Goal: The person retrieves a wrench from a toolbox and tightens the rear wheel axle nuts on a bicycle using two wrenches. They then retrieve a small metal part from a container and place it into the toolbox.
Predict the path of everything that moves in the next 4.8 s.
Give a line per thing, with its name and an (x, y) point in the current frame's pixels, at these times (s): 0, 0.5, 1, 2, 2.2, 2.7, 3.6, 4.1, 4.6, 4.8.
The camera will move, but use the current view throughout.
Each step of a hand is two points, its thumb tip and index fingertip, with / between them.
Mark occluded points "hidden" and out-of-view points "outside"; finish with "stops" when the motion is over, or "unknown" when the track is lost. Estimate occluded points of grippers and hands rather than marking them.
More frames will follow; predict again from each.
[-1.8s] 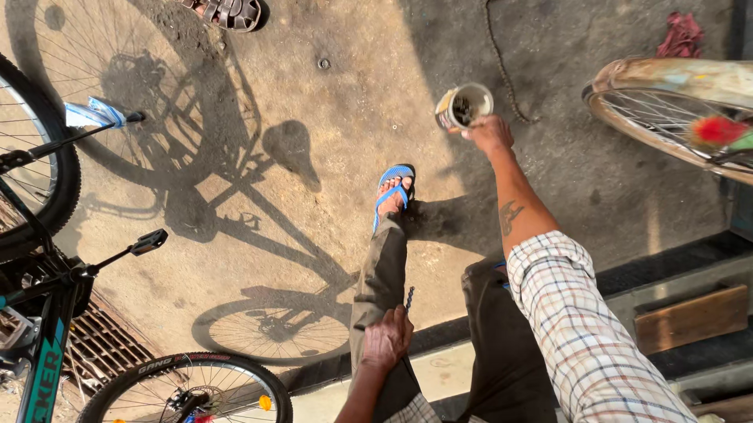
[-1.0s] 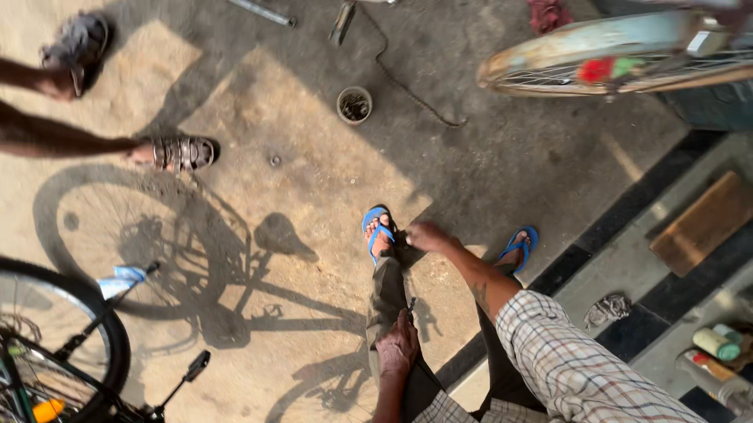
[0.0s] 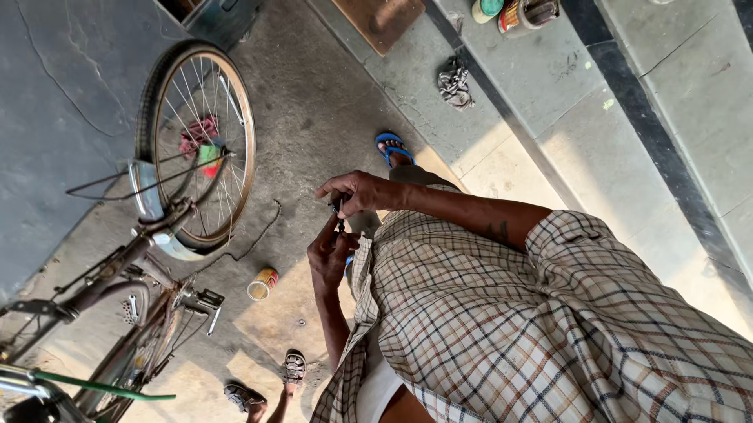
short piece of bicycle chain: (340, 216) (253, 147) (159, 72) (203, 137) hidden hidden hidden hidden hidden hidden
plastic jar of tools: (527, 14) (527, 14) (527, 14) (529, 8) (526, 7) outside outside (8, 96) outside outside
left hand: (343, 233)/(337, 213) (284, 148)/(283, 144) (161, 72)/(169, 68) (213, 138)/(218, 139) (223, 119)/(226, 120) (192, 21)/(206, 27) outside outside outside outside
right hand: (340, 217)/(317, 198) (273, 137)/(271, 134) (195, 26)/(201, 31) (507, 13)/(526, 18) (510, 4)/(519, 10) (414, 6)/(419, 1) outside outside outside outside

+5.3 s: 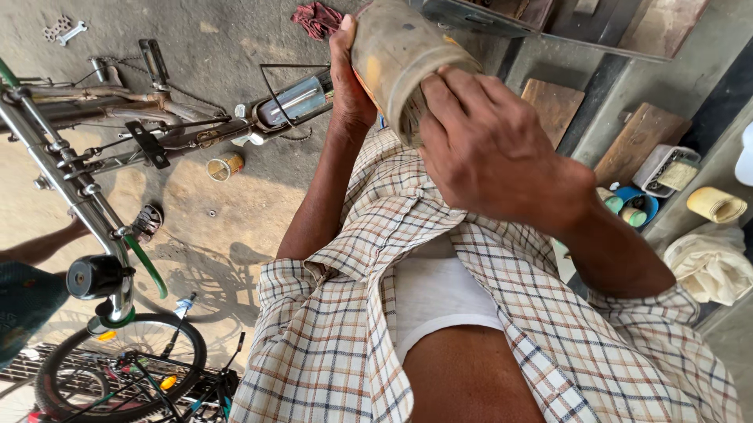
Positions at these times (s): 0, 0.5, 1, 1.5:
plastic jar of tools: (406, 65) (381, 52) (389, 56) (402, 48)
left hand: (340, 27)/(375, 14) (327, 14)/(360, 6) outside (355, 5)/(388, 9)
right hand: (428, 136)/(425, 108) (415, 119)/(402, 105) (454, 138)/(444, 108) (450, 108)/(470, 64)

